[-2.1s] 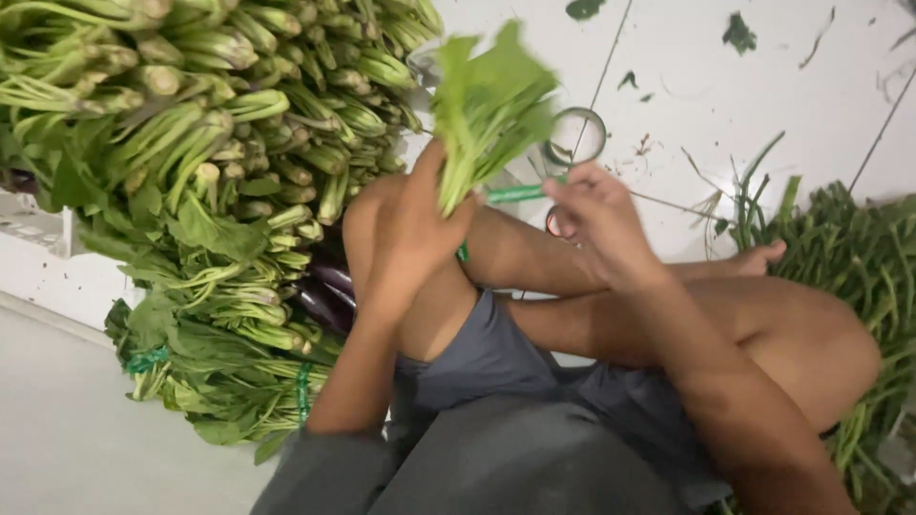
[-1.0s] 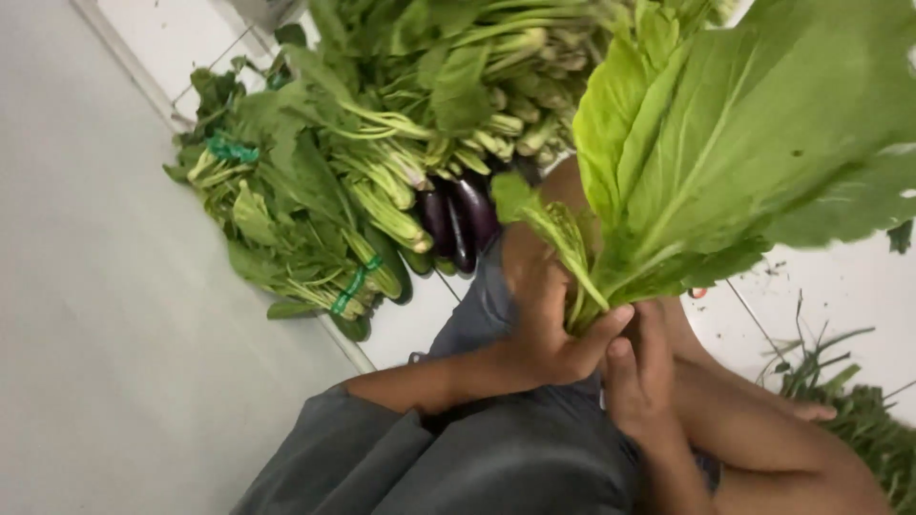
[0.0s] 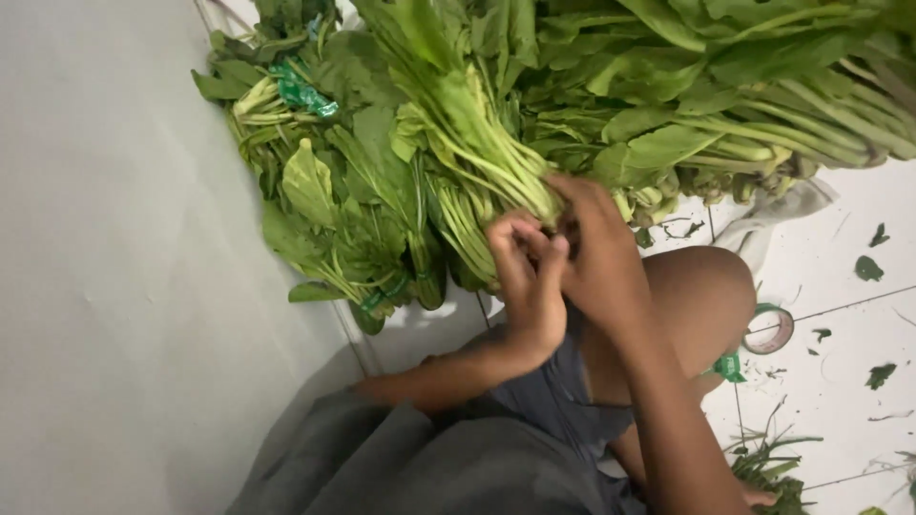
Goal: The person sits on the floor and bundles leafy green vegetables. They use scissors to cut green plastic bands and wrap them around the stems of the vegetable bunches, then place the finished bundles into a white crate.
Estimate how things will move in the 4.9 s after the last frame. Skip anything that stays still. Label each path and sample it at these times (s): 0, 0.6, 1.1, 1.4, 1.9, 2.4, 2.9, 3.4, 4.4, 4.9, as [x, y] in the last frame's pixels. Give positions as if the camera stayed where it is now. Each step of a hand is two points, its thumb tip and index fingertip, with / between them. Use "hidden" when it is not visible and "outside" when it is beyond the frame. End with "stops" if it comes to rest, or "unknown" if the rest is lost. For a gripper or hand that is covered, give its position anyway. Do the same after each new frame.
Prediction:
bunch of broad-leaved greens: [461, 114] [294, 264] stops
left hand: [566, 232]/[533, 232] [668, 269]/[646, 249] [909, 442]/outside outside outside outside outside outside outside outside
right hand: [535, 236]/[546, 181] [792, 329]/[778, 349] outside outside outside outside outside outside outside outside

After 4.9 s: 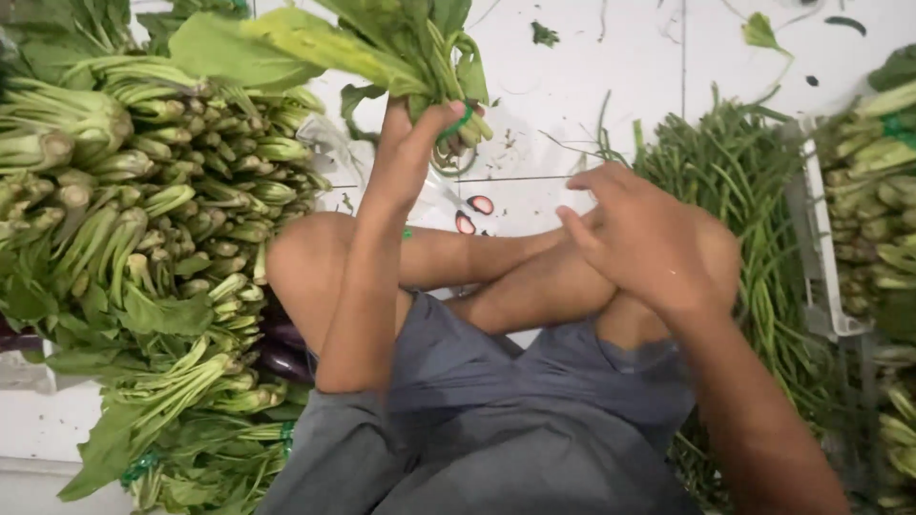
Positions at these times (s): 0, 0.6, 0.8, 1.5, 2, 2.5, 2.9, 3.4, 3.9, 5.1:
bunch of greens with yellowish leaves: [401, 50] [385, 88] [392, 73] [364, 57] [390, 48] [410, 44] [403, 42] [365, 75] [400, 93] [446, 97]
scissors with red and black handles: [464, 207] [475, 220] [485, 204] [488, 209] [479, 188] [482, 186] [487, 182] [515, 200] [483, 175] [483, 175]
strip of green tape: [458, 119] [447, 144] [439, 147] [423, 124] [451, 124] [468, 130] [461, 133] [434, 134] [477, 160] [483, 192]
left hand: [450, 109]/[456, 86] [425, 145]/[423, 107] [412, 136]/[417, 108] [386, 96]/[406, 84] [406, 84]/[449, 88] [417, 89]/[449, 81] [408, 85]/[440, 72] [393, 101]/[408, 95] [450, 130]/[459, 112] [463, 157]/[472, 150]
right hand: [572, 211]/[575, 186] [491, 235]/[488, 204] [496, 217]/[496, 191] [486, 230]/[483, 197] [482, 221]/[479, 190] [473, 215]/[482, 177] [482, 199]/[491, 169] [522, 212]/[529, 206] [489, 146]/[490, 138] [519, 129]/[515, 135]

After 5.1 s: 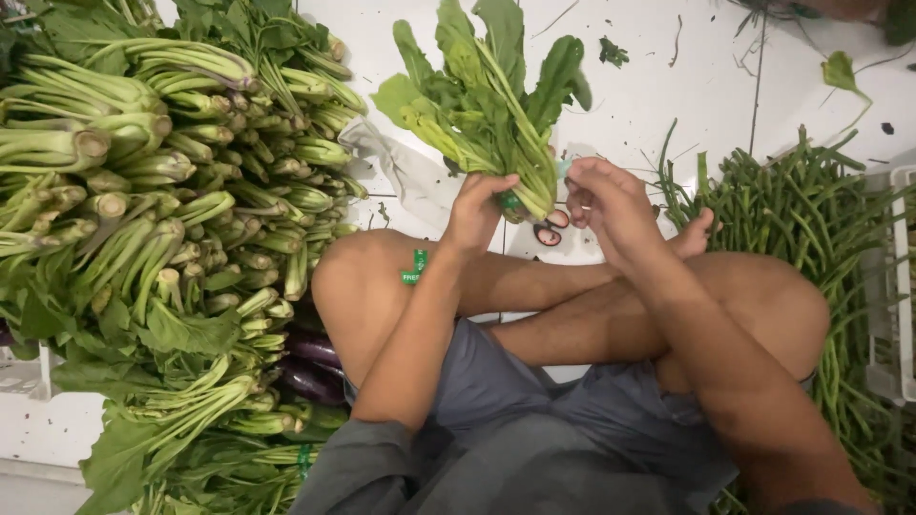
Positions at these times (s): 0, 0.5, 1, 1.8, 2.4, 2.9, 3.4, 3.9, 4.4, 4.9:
bunch of greens with yellowish leaves: [487, 114] [479, 111] [384, 112] [358, 108] [363, 75] [395, 250] [240, 354] [215, 308] [220, 384] [220, 384]
strip of green tape: [510, 203] [490, 195] [508, 197] [464, 236] [512, 298] stops
left hand: [503, 185]/[513, 176] [510, 160]/[518, 152] [457, 124]/[474, 130] [412, 110]/[429, 117] [411, 123]/[443, 128] [379, 417]/[364, 350] [254, 462]/[283, 411] [250, 357]/[247, 394] [363, 406]/[363, 397] [810, 417]/[807, 402]
right hand: [577, 168]/[572, 173] [550, 188]/[539, 192] [550, 210]/[541, 217] [466, 284]/[466, 276] [497, 231]/[490, 236] [486, 301]/[444, 308] [316, 427]/[292, 390] [285, 366]/[233, 327] [497, 372]/[479, 348] outside

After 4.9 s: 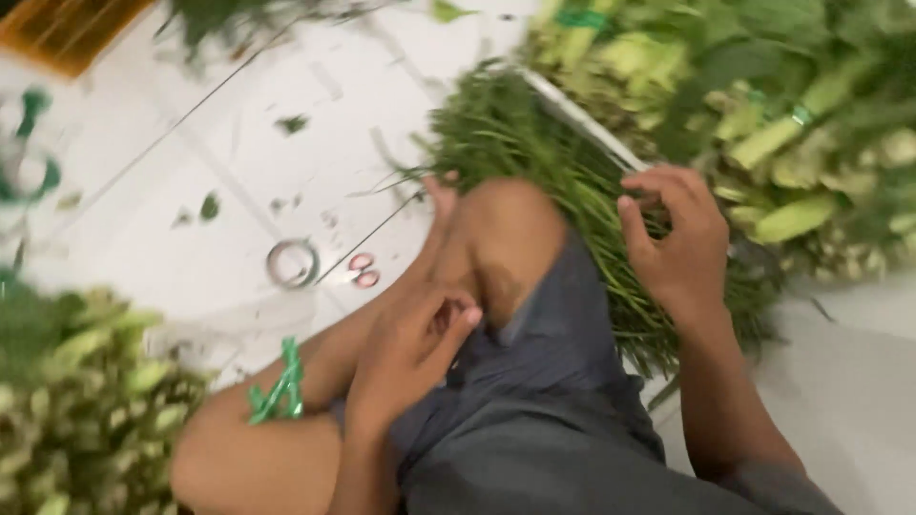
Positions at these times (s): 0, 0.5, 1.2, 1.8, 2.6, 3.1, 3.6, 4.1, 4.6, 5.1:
small bunch of leafy greens: hidden hidden outside outside [89, 385] [105, 363] [34, 424] [52, 367] outside outside
scissors with red and black handles: [353, 272] [353, 272] [353, 272] [353, 272] [353, 272] [330, 308] [327, 298] [318, 310] [192, 325] [179, 400]
strip of green tape: hidden hidden outside [652, 285] [183, 395] hidden hidden hidden [64, 353] [62, 370]
left hand: [475, 314]/[473, 305] [838, 215]/[833, 208] outside outside [139, 366]/[173, 354] [163, 359]/[170, 348] [94, 431]/[138, 402] [102, 360]/[143, 348] outside/[56, 304] outside/[48, 315]
right hand: [630, 205]/[631, 184] outside outside outside [356, 382]/[357, 371] [336, 313]/[332, 299] [339, 312]/[327, 291] [328, 321]/[317, 301] [197, 359]/[179, 333] [191, 430]/[192, 398]

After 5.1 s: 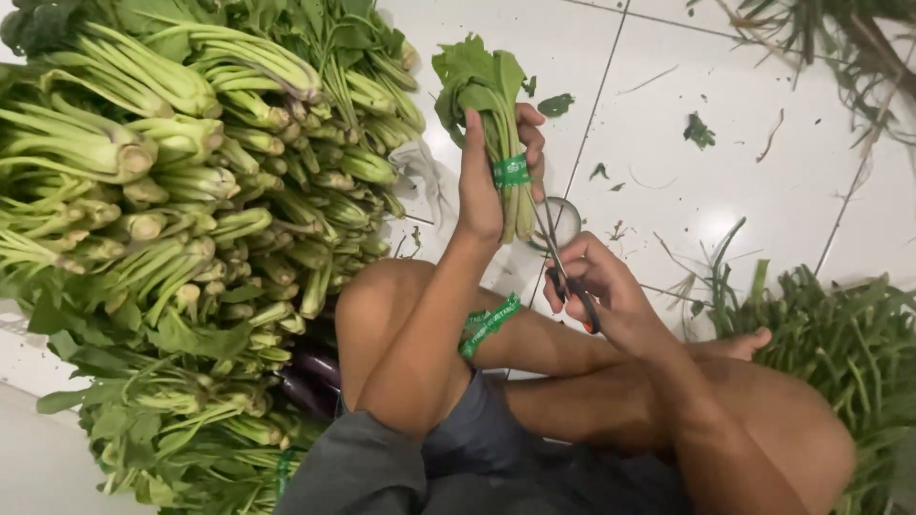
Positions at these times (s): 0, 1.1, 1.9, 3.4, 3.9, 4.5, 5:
small bunch of leafy greens: [494, 122] [501, 120] [519, 185] [465, 192] [465, 160] [519, 115] [533, 121]
scissors with red and black handles: [561, 267] [593, 232] [596, 266] [619, 229] stops
strip of green tape: [511, 172] [526, 178] [553, 219] [502, 186] [558, 237] [501, 295] [521, 288]
left hand: [466, 114]/[537, 118] [517, 129]/[540, 140] [557, 190]/[554, 204] [480, 182]/[493, 179] [498, 191]/[502, 196] [537, 132]/[542, 157] [554, 137]/[553, 160]
right hand: [559, 302]/[556, 269] [592, 253]/[611, 241] [624, 266]/[617, 270] [521, 276]/[511, 226] [567, 233]/[570, 232] [511, 299]/[542, 318] [515, 297]/[546, 271]

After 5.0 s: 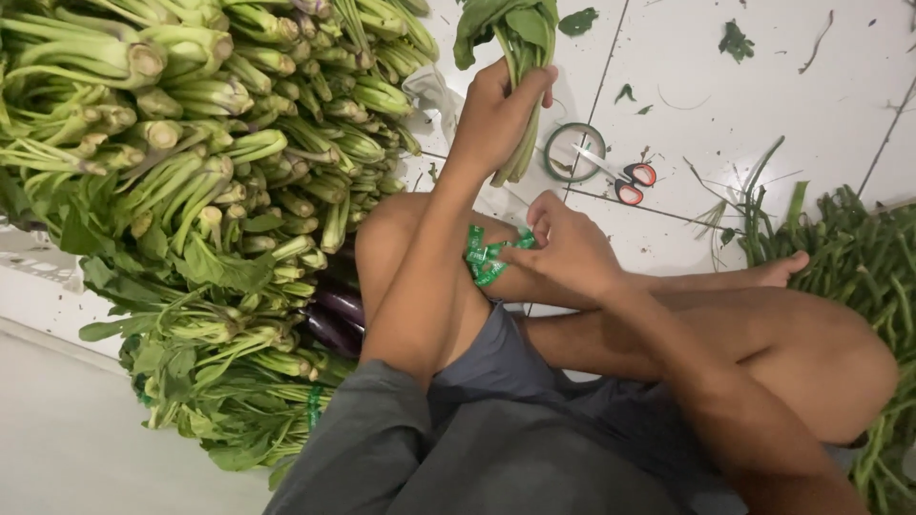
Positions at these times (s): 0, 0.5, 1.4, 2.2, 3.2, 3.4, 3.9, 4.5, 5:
small bunch of leafy greens: [522, 57] [524, 56] [523, 60] [513, 59] [528, 56] [536, 47] [482, 182] [255, 292] [224, 280]
strip of green tape: [512, 246] [510, 246] [487, 256] [479, 260] [495, 241] [499, 236] [558, 260] [633, 291] [633, 291]
left hand: [546, 75]/[546, 103] [548, 70]/[548, 99] [549, 75]/[548, 109] [542, 85]/[537, 117] [555, 83]/[551, 113] [566, 84]/[562, 106] [531, 270]/[539, 247] [310, 331]/[309, 301] [347, 330]/[344, 341]
right hand: [506, 256]/[539, 227] [519, 237]/[506, 242] [492, 257]/[487, 252] [519, 292]/[496, 250] [495, 272]/[522, 232] [513, 266]/[537, 260] [586, 287]/[570, 227] [370, 346]/[340, 306] [404, 319]/[378, 294]

